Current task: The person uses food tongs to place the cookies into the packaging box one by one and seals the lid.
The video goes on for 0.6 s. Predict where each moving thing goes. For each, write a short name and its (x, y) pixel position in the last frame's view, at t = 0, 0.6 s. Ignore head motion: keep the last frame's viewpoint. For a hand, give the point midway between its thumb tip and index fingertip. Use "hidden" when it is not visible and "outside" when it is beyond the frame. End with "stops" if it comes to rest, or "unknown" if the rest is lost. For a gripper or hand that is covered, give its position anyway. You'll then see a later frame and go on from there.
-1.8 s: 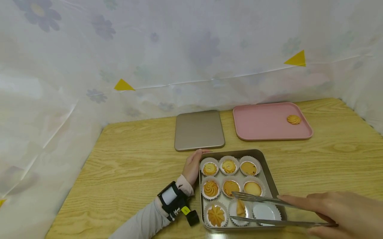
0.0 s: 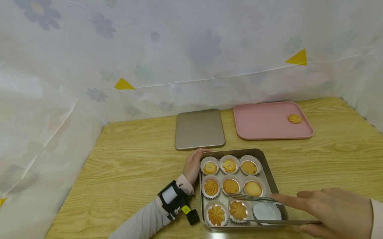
right hand: (287, 213) (292, 206)

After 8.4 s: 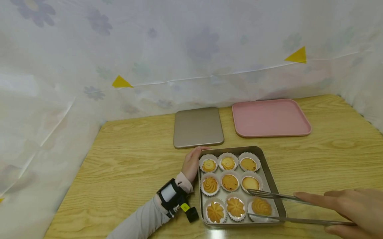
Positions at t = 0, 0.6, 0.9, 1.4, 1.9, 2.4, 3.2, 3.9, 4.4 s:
metal food tongs: hidden (300, 207) (306, 176) (336, 145) (345, 150) (353, 156) hidden hidden hidden

